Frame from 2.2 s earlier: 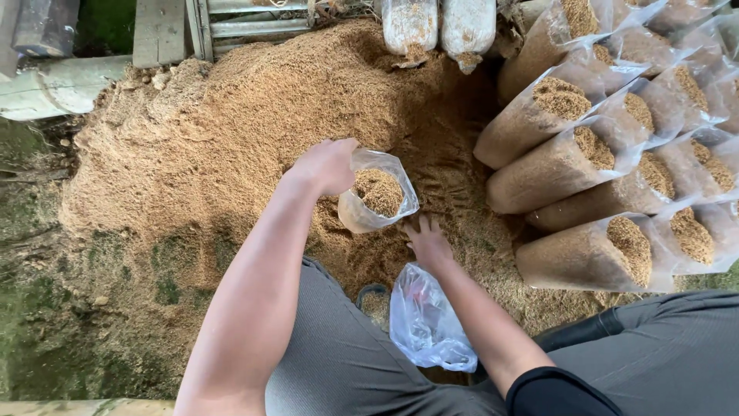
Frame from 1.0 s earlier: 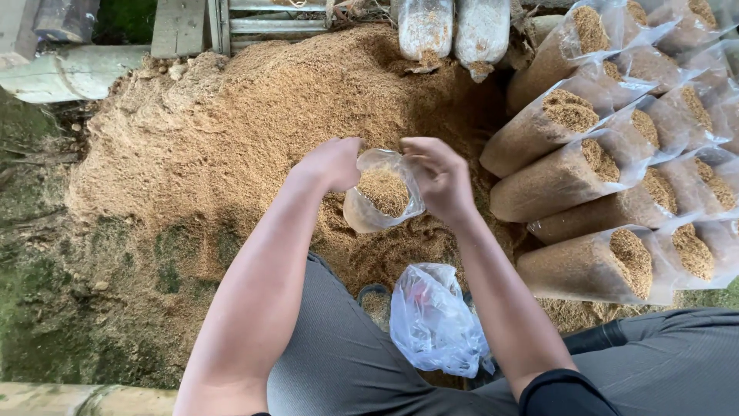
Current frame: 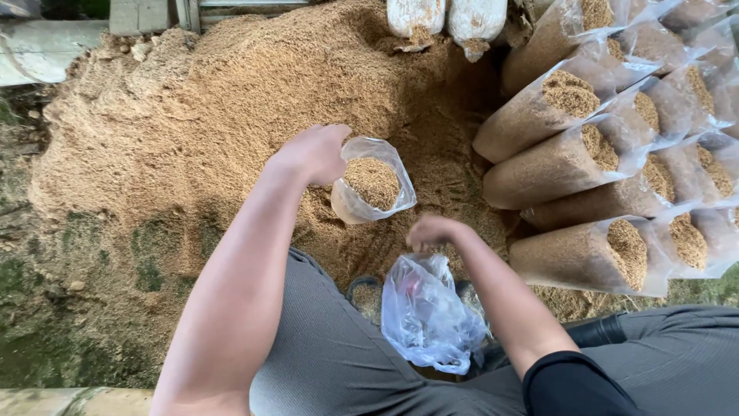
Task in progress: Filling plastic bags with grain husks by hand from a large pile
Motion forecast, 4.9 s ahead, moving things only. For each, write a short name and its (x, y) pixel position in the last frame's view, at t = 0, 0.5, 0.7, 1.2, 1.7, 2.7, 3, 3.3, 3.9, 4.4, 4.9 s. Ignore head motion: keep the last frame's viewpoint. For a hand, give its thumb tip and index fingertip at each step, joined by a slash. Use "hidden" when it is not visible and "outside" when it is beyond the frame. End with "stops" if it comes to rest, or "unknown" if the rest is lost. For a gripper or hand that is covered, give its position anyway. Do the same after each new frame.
left hand: (337, 162)/(347, 141) (335, 164)/(348, 143) (338, 163)/(348, 145) (339, 165)/(352, 149) (339, 163)/(358, 145) (336, 164)/(353, 143) (337, 168)/(347, 139) (345, 170)/(353, 143) (352, 151)/(349, 130) (356, 165)/(353, 139) (358, 164)/(353, 139)
right hand: (412, 246)/(408, 247) (397, 265)/(398, 263) (411, 189)/(410, 176) (417, 159)/(421, 142) (436, 103)/(440, 102) (405, 207)/(403, 196) (413, 166)/(419, 156) (387, 166)/(381, 146) (419, 120)/(414, 122) (398, 200)/(425, 198) (374, 166)/(380, 137)

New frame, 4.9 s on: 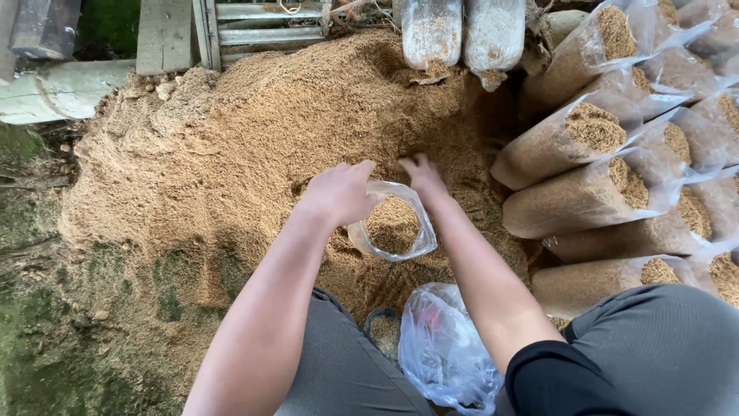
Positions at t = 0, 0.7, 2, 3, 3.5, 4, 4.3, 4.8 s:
left hand: (376, 201)/(370, 174) (366, 198)/(367, 183) (356, 215)/(359, 195) (365, 212)/(363, 192) (352, 213)/(362, 190) (363, 219)/(377, 196) (355, 221)/(366, 198) (362, 223)/(349, 197)
right hand: (390, 192)/(395, 163) (410, 200)/(413, 183) (385, 213)/(378, 208) (457, 147)/(453, 142) (426, 206)/(422, 212) (407, 204)/(408, 200) (416, 186)/(419, 174) (384, 204)/(382, 180)

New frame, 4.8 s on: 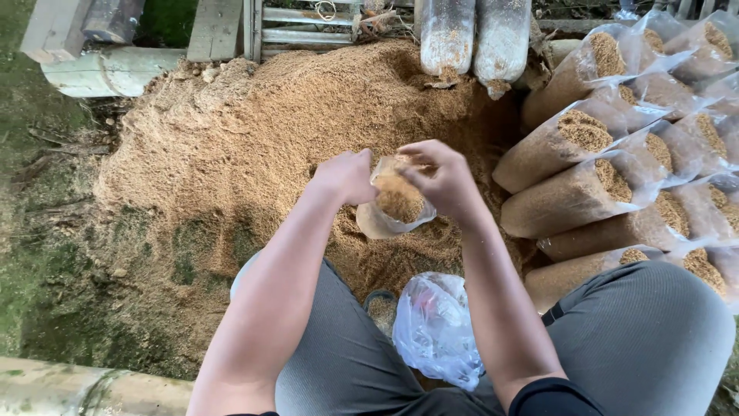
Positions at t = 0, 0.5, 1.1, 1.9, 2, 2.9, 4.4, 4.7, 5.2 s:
clear plastic bag of husks: (394, 202) (389, 196) (386, 207) (385, 206) (386, 205) (388, 210) (378, 211) (383, 211) (387, 205)
left hand: (375, 193)/(365, 173) (366, 196)/(357, 205) (356, 207)/(348, 203) (380, 177)/(375, 159) (382, 172)/(379, 155) (368, 188)/(374, 182) (357, 189)/(357, 192) (359, 187)/(359, 194) (375, 193)/(372, 176)
right hand: (398, 170)/(397, 151) (415, 182)/(415, 184) (416, 191)/(416, 194) (437, 202)/(445, 195) (460, 177)/(479, 170) (388, 166)/(408, 163) (401, 213)/(375, 194) (391, 191)/(378, 179) (450, 151)/(444, 159)

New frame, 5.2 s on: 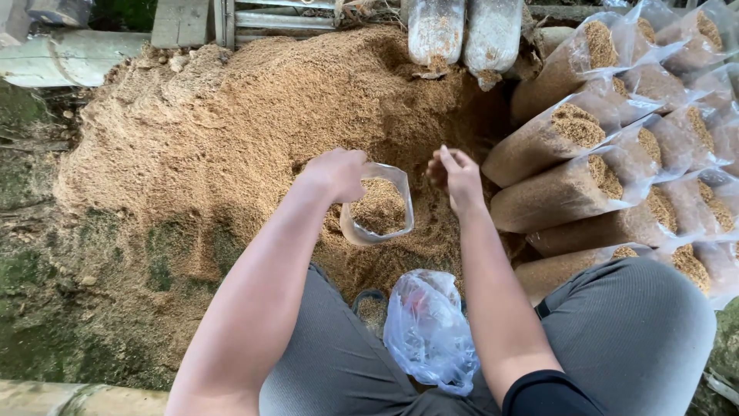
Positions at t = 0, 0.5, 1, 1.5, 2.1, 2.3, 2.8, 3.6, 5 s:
left hand: (364, 194)/(360, 175) (351, 190)/(365, 178) (350, 183)/(373, 169) (350, 178)/(360, 161) (348, 178)/(362, 159) (350, 182)/(359, 162) (369, 182)/(367, 163) (356, 187)/(372, 164) (375, 218)/(364, 149)
right hand: (441, 147)/(434, 155) (390, 206)/(395, 204) (396, 190)/(398, 187) (375, 181)/(377, 161) (372, 211)/(365, 208) (393, 164)/(385, 159) (452, 177)/(455, 183) (384, 204)/(387, 202) (420, 178)/(426, 180)

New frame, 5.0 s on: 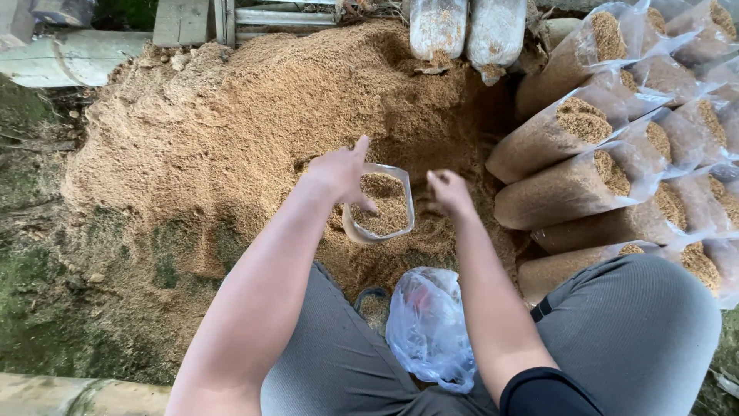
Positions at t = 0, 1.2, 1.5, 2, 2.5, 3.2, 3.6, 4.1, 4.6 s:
left hand: (378, 216)/(367, 146) (358, 183)/(367, 166) (352, 183)/(361, 164) (353, 189)/(359, 168) (367, 187)/(369, 168) (364, 187)/(375, 168) (361, 191)/(363, 172) (346, 196)/(356, 176) (366, 204)/(360, 171)
right hand: (425, 175)/(430, 177) (397, 161)/(397, 142) (385, 178)/(372, 159) (382, 165)/(374, 156) (429, 183)/(437, 188) (391, 191)/(393, 188) (407, 158)/(404, 153) (367, 184)/(359, 169) (387, 162)/(383, 164)

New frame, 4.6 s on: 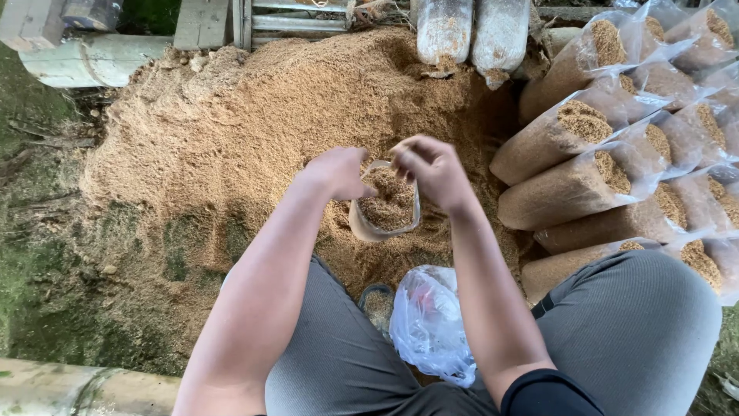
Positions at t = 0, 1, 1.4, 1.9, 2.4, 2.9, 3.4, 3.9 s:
left hand: (373, 194)/(368, 164) (385, 183)/(372, 151) (376, 201)/(360, 170) (363, 197)/(353, 181) (387, 185)/(368, 158) (389, 174)/(373, 148) (387, 188)/(365, 147) (377, 189)/(352, 180)
right hand: (394, 153)/(391, 155) (402, 198)/(401, 195) (397, 155)/(393, 146) (378, 206)/(372, 207) (435, 172)/(429, 179) (394, 190)/(397, 193) (395, 192)/(392, 198) (406, 142)/(412, 129)

